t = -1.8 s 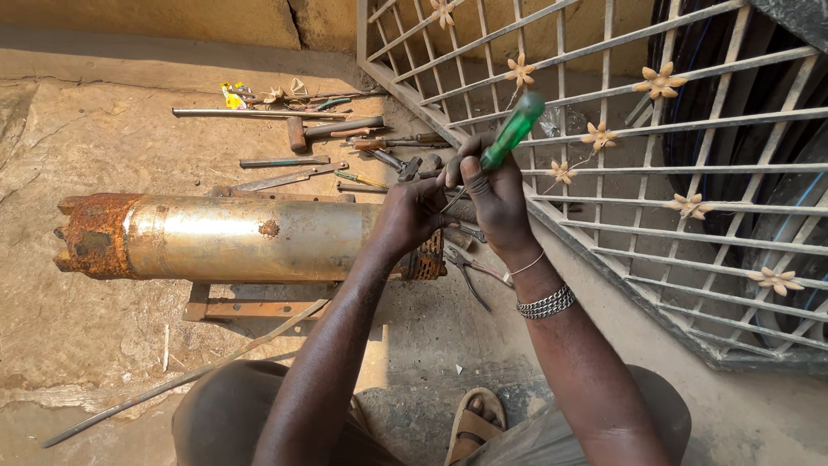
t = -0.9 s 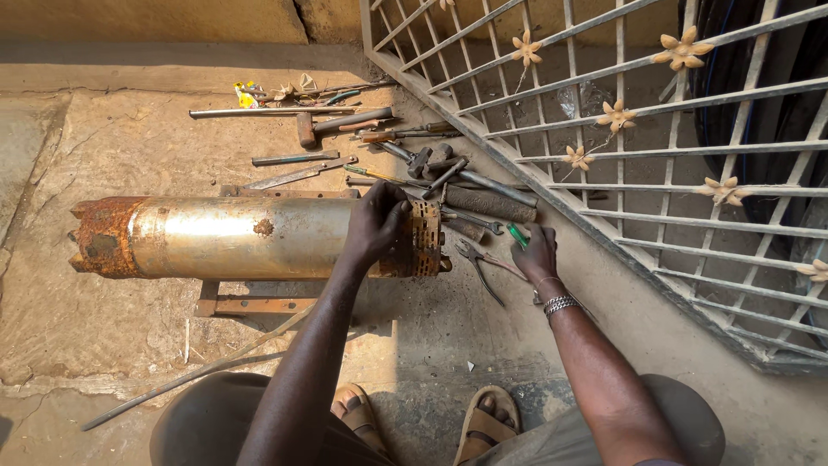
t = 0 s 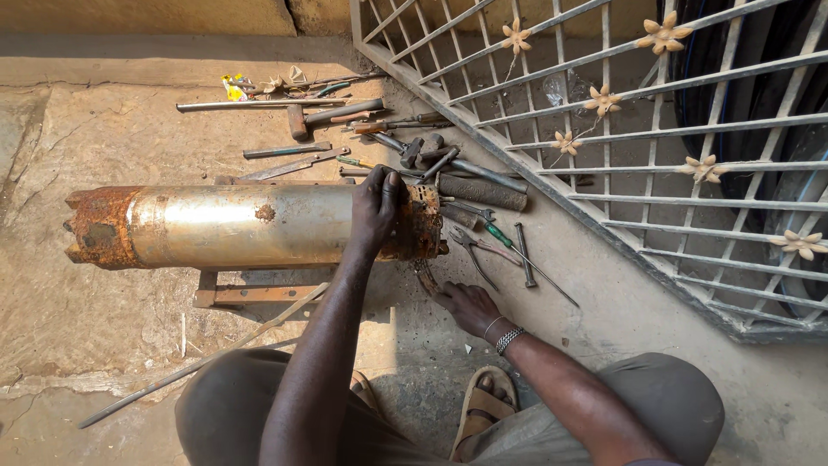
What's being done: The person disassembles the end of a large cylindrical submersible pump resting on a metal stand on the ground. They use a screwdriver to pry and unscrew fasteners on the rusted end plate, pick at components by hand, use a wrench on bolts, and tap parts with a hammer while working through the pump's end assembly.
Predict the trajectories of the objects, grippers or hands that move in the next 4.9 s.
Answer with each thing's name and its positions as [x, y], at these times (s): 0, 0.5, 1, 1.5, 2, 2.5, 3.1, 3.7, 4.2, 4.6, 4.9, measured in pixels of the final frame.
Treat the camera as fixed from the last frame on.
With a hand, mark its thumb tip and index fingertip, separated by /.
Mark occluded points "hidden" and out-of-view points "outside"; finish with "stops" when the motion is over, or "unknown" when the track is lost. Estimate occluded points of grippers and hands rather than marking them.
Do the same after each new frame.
rusty cylindrical submersible pump: [256, 225] [263, 222] [260, 219] [265, 214] [262, 227] [263, 230] [259, 230] [299, 200] stops
perforated metal strainer band: [424, 223] [421, 222] [423, 219] [418, 229] [425, 227] [421, 203] [394, 149] [140, 409] [103, 431] stops
left hand: [395, 174]/[395, 187] [388, 185]/[391, 199] [388, 185]/[388, 197] [382, 193]/[388, 202] [411, 184]/[401, 170] [426, 175]/[403, 191] [389, 116]/[395, 121] [209, 419]/[205, 418] outside outside outside
right hand: [454, 306]/[432, 296] [399, 312]/[405, 280] [372, 232]/[379, 203] [383, 235]/[381, 216] [401, 227]/[402, 216] [380, 202]/[381, 194] [433, 245]/[429, 252] [431, 296]/[435, 296] [440, 308]/[446, 306] [448, 314]/[456, 309] [464, 274]/[475, 275]

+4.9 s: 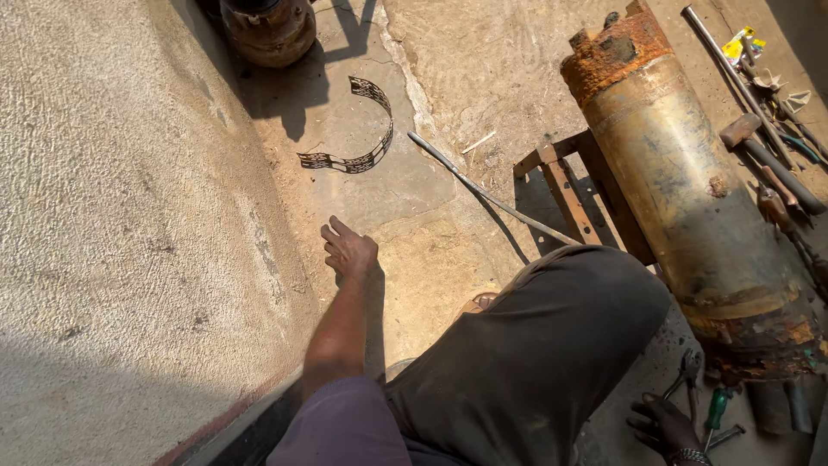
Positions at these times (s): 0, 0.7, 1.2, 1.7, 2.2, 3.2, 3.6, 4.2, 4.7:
green-handled screwdriver: [713, 427] [713, 427] [734, 453] outside outside stops
rusty cylindrical submersible pump: [686, 201] [639, 161] [650, 174] [675, 176] [663, 178] [647, 179] [634, 171] [630, 167] [630, 165]
short steel chisel: hidden [814, 318] [814, 318] [814, 318] [814, 318] outside outside outside outside
thick rusty metal pipe: [791, 390] [791, 390] [791, 390] [791, 390] [784, 403] hidden hidden outside outside
long steel bolt: outside outside [760, 457] outside outside stops
left hand: [363, 239]/[325, 218] [752, 353]/[826, 314] [665, 331]/[779, 330] [754, 318]/[760, 312] [768, 293]/[763, 277] [771, 303]/[774, 285] [784, 295]/[768, 283] stops
right hand: [644, 386]/[642, 395] [683, 395]/[708, 368] [706, 443]/[731, 443] outside [719, 330]/[763, 321] outside outside outside [826, 331]/outside

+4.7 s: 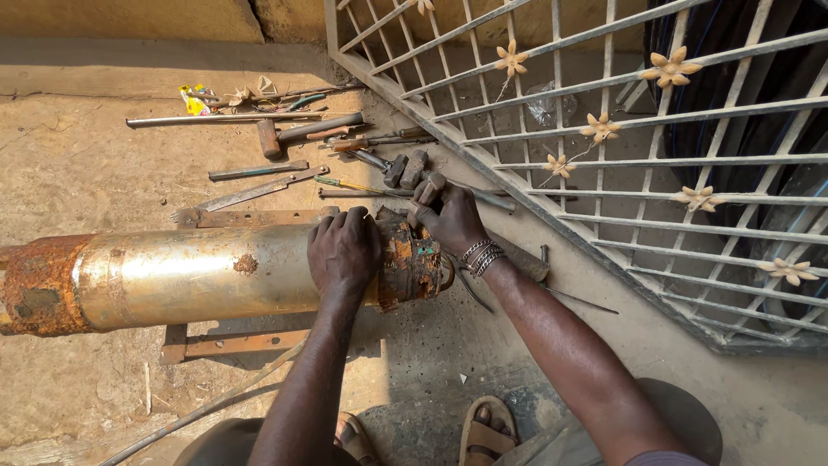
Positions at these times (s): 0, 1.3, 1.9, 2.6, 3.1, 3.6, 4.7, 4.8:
short steel chisel: [426, 197] [442, 205] [454, 189] [425, 209] [424, 209] [466, 195] [477, 198] [446, 216]
right hand: [419, 198]/[433, 177] [433, 207]/[449, 208] [441, 193]/[447, 191] [421, 232]/[440, 221] [421, 221]/[431, 201] [465, 178]/[467, 180] [470, 190]/[488, 187] [435, 195]/[463, 195]

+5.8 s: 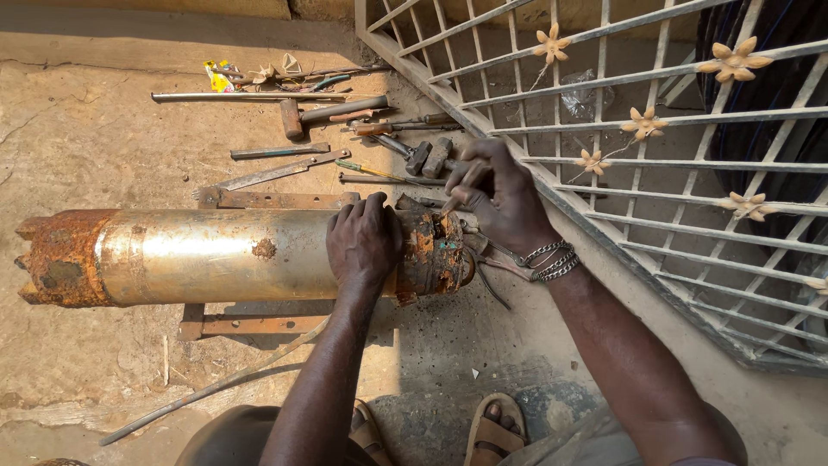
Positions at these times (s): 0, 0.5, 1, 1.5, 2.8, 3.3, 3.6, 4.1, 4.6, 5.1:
short steel chisel: [466, 186] [443, 209] [450, 210] [520, 176] [467, 197] [455, 199] [455, 202] [455, 203] [515, 180] [500, 183]
right hand: [451, 193]/[458, 165] [448, 214]/[444, 181] [452, 195]/[457, 177] [500, 163]/[535, 147] [458, 194]/[481, 168] [456, 196]/[475, 156] [452, 197]/[476, 164] [458, 192]/[493, 152] [523, 168]/[559, 158] [495, 175]/[531, 152]

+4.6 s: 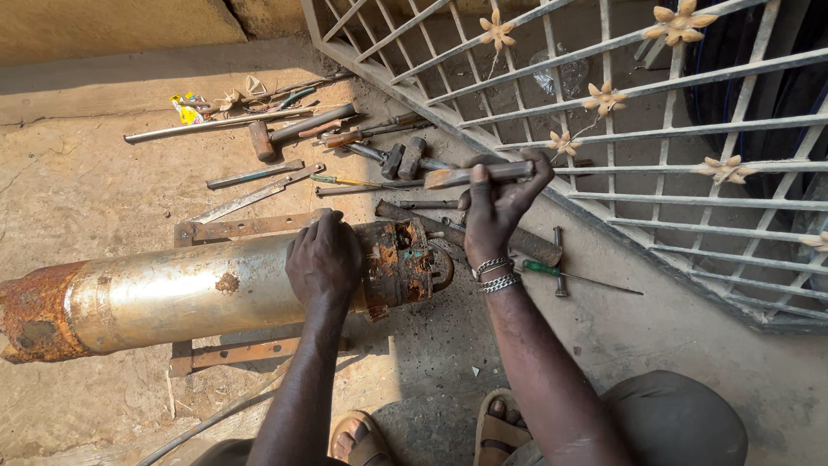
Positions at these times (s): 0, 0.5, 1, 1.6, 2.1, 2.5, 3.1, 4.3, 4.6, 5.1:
rusty cylindrical submersible pump: [215, 287] [215, 289] [221, 287] [217, 285] [222, 287] [219, 291] [237, 280] [217, 285] [208, 289] [205, 291]
short steel chisel: [480, 173] [466, 178] [457, 256] [466, 280] [466, 280] [466, 280] [466, 280] [447, 215] [424, 214] [418, 234]
left hand: [344, 226]/[338, 217] [343, 226]/[337, 216] [345, 230]/[339, 224] [428, 206]/[413, 228] [417, 208]/[401, 223] [349, 211]/[344, 201] [352, 224]/[338, 209] [351, 197]/[340, 177] [339, 194]/[328, 174] [339, 194]/[329, 173]
right hand: [480, 163]/[518, 146] [457, 172]/[490, 143] [452, 250]/[446, 226] [435, 230]/[421, 235] [438, 242]/[435, 230] [488, 245]/[486, 240] [473, 229]/[466, 218] [432, 229]/[452, 190] [409, 225]/[415, 204] [425, 224]/[418, 212]

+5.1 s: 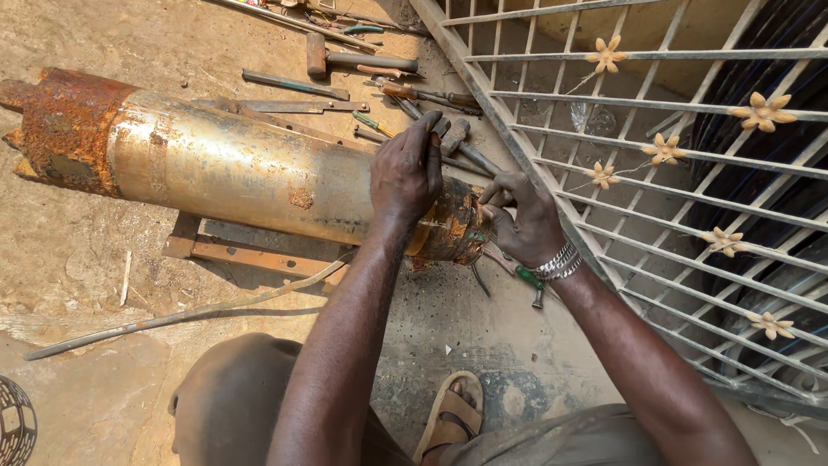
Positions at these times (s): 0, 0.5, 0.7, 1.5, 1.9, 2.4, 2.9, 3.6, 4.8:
short steel chisel: [498, 201] [533, 175] [493, 191] [515, 199] [487, 200] [505, 182] [562, 176] [493, 187] [490, 192]
left hand: [434, 136]/[434, 112] [434, 135]/[433, 112] [433, 137]/[432, 114] [430, 138]/[429, 113] [428, 142]/[428, 116] [422, 144]/[419, 119] [419, 145]/[419, 120] stops
right hand: [502, 196]/[509, 181] [497, 185]/[509, 174] [491, 193]/[492, 180] [505, 196]/[518, 194] [491, 200]/[499, 187] [513, 169]/[530, 158] [525, 169]/[556, 157] [490, 181]/[519, 161] [490, 189]/[505, 170]

